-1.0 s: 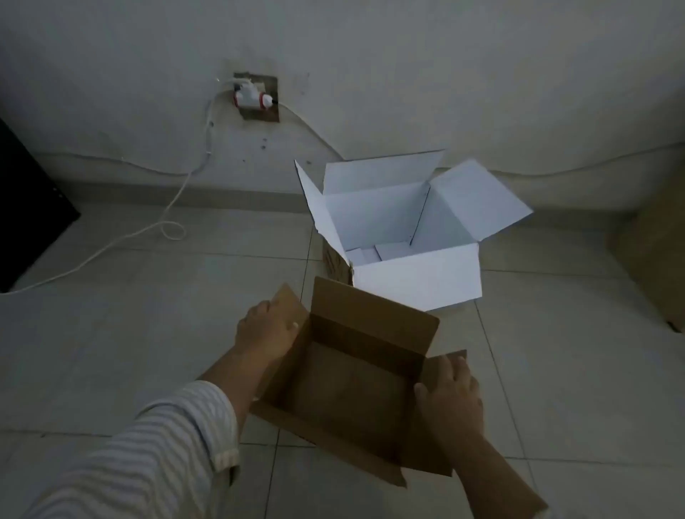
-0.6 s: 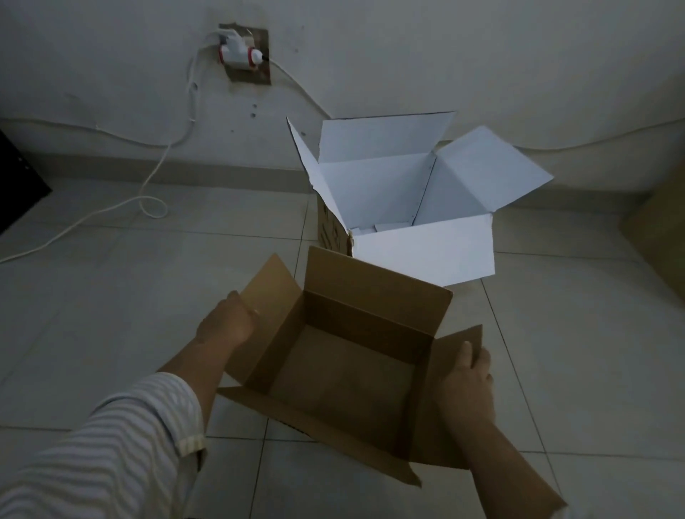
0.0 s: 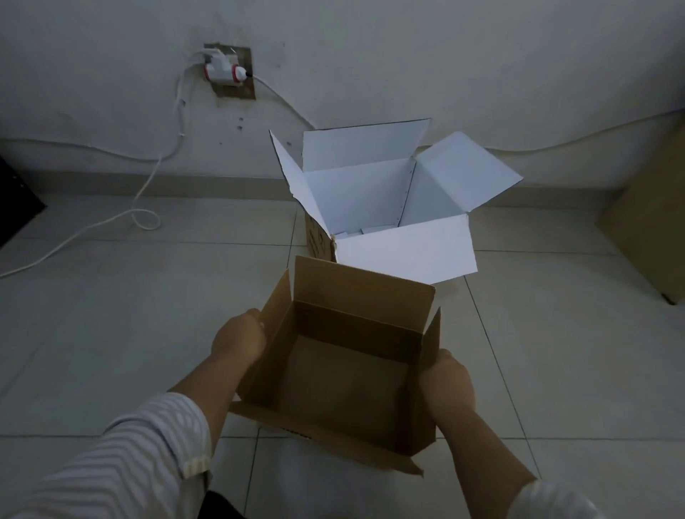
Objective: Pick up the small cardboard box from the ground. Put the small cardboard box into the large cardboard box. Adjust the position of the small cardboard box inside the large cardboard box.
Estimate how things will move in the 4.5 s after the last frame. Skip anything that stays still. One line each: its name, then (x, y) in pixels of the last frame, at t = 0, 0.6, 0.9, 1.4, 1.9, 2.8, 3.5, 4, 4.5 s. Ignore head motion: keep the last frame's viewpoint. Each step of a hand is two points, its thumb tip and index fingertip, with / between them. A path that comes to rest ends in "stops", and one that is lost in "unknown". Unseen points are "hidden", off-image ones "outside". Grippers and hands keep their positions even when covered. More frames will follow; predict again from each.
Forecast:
small brown cardboard box: (345, 369) (406, 228) outside outside (449, 62) (402, 172) (396, 196) (397, 195) (422, 195)
large white-lined cardboard box: (380, 209) (380, 209) (380, 209) (380, 209) (380, 209) (380, 209) (380, 209) (359, 239) (388, 236)
left hand: (254, 321)/(257, 321) (216, 188)/(219, 200) outside outside (350, 49)/(345, 68) (345, 176)/(343, 184) (361, 215)/(352, 209) (398, 229)/(375, 232) (417, 232)/(399, 232)
right hand: (434, 370)/(430, 366) (599, 195)/(577, 200) outside outside (519, 37)/(511, 49) (450, 159)/(445, 159) (437, 209)/(426, 197) (418, 230)/(418, 227) (444, 233)/(447, 233)

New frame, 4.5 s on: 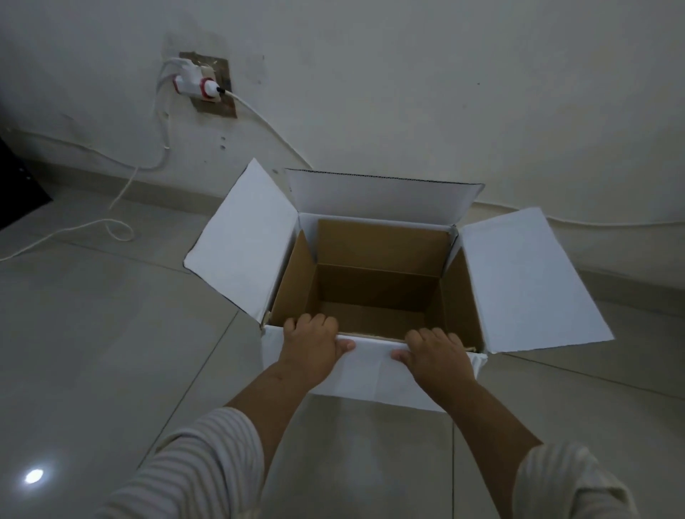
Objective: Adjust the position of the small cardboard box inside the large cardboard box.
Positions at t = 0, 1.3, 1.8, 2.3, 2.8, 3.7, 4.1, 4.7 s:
small brown cardboard box: (378, 284) (529, 337) (636, 356) outside outside outside outside outside
large white-lined cardboard box: (378, 297) outside outside outside outside outside outside outside
left hand: (353, 339)/(333, 330) (499, 393)/(473, 381) (604, 410)/(571, 396) (673, 395)/(637, 379) outside/(666, 363) outside/(673, 334) outside/(672, 327) (684, 323)/(668, 310)
right hand: (392, 351)/(404, 346) (560, 405)/(556, 396) (674, 431)/(661, 412) outside outside outside outside outside

